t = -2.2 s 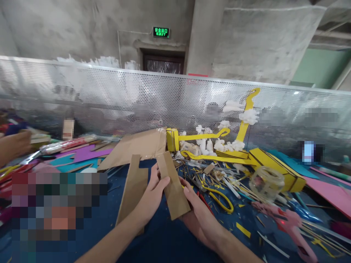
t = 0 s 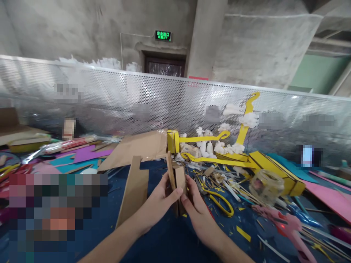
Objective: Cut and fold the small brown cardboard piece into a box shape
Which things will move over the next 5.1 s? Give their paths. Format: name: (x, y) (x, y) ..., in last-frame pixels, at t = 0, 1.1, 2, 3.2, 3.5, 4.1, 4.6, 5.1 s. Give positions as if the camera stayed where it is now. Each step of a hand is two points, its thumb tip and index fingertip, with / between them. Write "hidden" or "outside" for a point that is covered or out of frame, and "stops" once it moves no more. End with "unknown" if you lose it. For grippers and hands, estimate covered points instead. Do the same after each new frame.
small flat brown cardboard piece: (172, 179) (171, 175) (193, 182) stops
small open brown cardboard box: (180, 188) (179, 187) hidden hidden (185, 175) hidden hidden hidden
right hand: (184, 192)/(184, 174) (184, 192)/(183, 178) (201, 179)/(199, 172) (207, 175)/(204, 167) (207, 176)/(203, 168) (209, 175)/(208, 173) (210, 175)/(208, 174) (198, 180)/(196, 173)

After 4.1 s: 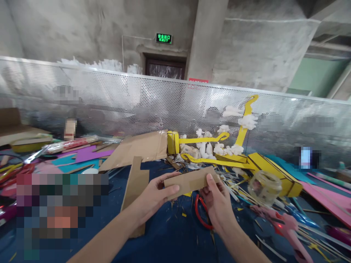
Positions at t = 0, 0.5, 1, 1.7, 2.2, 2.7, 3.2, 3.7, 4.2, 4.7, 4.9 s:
small flat brown cardboard piece: (190, 183) (190, 182) (191, 184) (183, 197) (172, 183) (169, 177) (172, 179) (168, 181) (172, 195) stops
scissors with red and yellow handles: (200, 199) (200, 199) (200, 199) (200, 199) (203, 197) (204, 197) (215, 177) (209, 195) (205, 202) (203, 198) (203, 198)
left hand: (182, 187)/(180, 174) (181, 188)/(180, 174) (181, 188)/(181, 174) (188, 202)/(185, 199) (180, 181)/(179, 188) (178, 177)/(176, 183) (179, 182)/(178, 181) (175, 180)/(172, 182) (180, 193)/(171, 191) stops
right hand: (209, 175)/(207, 173) (209, 175)/(208, 175) (198, 180)/(195, 173) (183, 191)/(181, 191) (207, 201)/(209, 196) (207, 205)/(209, 194) (227, 171)/(207, 185) (204, 209)/(200, 183) (203, 215)/(196, 205) (205, 205)/(195, 197) (205, 204)/(195, 198)

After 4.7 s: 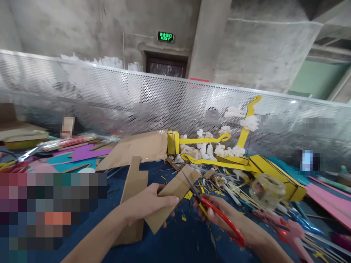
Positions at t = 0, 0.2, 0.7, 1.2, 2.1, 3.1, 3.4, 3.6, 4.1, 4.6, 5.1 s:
small flat brown cardboard piece: (171, 197) (170, 197) (170, 197) (171, 198) (168, 197) (169, 187) (169, 187) (169, 190) (170, 201) (164, 190) (168, 187)
scissors with red and yellow handles: (205, 203) (206, 203) (207, 203) (206, 203) (205, 206) (209, 202) (210, 195) (203, 200) (196, 192) (194, 184) (197, 193)
left hand: (180, 197)/(170, 193) (180, 196)/(170, 193) (181, 198)/(171, 193) (181, 197)/(171, 193) (178, 199)/(169, 191) (179, 189)/(178, 179) (179, 189)/(178, 180) (180, 190)/(178, 184) (180, 190)/(176, 193) (178, 182)/(174, 188) (180, 180)/(177, 178)
right hand: (207, 210)/(195, 201) (207, 209)/(196, 202) (205, 208)/(196, 205) (203, 210)/(197, 208) (195, 226)/(199, 216) (201, 200)/(207, 202) (207, 191)/(202, 201) (198, 194)/(193, 203) (199, 194)/(194, 201) (204, 186)/(201, 196) (207, 190)/(209, 187)

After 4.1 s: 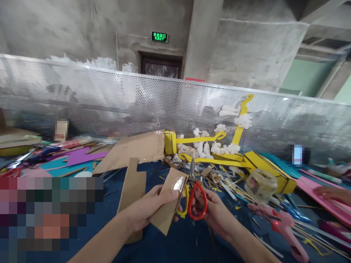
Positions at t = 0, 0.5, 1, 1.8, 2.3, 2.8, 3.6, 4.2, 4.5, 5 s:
small flat brown cardboard piece: (168, 200) (163, 190) (166, 186) (177, 201) (185, 197) (177, 186) (176, 196) (194, 180) (179, 190) (175, 197)
scissors with red and yellow handles: (193, 190) (190, 182) (195, 191) (196, 187) stops
left hand: (178, 189)/(174, 193) (175, 182)/(172, 188) (177, 179)/(174, 177) (184, 190)/(183, 181) (172, 177)/(177, 177) (171, 176)/(177, 174) (180, 187)/(180, 179) (166, 172)/(180, 179) (174, 180)/(178, 176) (184, 193)/(182, 180)
right hand: (196, 192)/(192, 199) (201, 184)/(198, 194) (204, 188)/(206, 185) (177, 228)/(182, 176) (189, 191)/(195, 172) (184, 210)/(175, 187) (183, 192)/(185, 195) (208, 180)/(201, 181) (184, 194)/(187, 191) (185, 194)/(186, 190)

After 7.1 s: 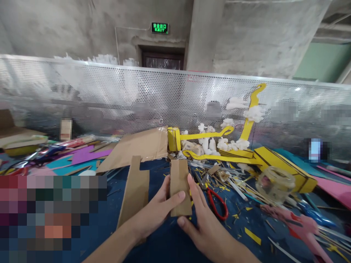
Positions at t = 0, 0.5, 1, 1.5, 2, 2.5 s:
small flat brown cardboard piece: (180, 188) (185, 199) (184, 204) stops
left hand: (185, 190)/(180, 173) (192, 205)/(187, 178) (181, 182)/(188, 186) (181, 184)/(186, 185) (189, 212)/(187, 184) (187, 210)/(192, 186)
right hand: (180, 218)/(191, 178) (185, 227)/(191, 175) (183, 232)/(192, 174) (182, 230)/(192, 174) (178, 234)/(191, 174) (197, 188)/(192, 174)

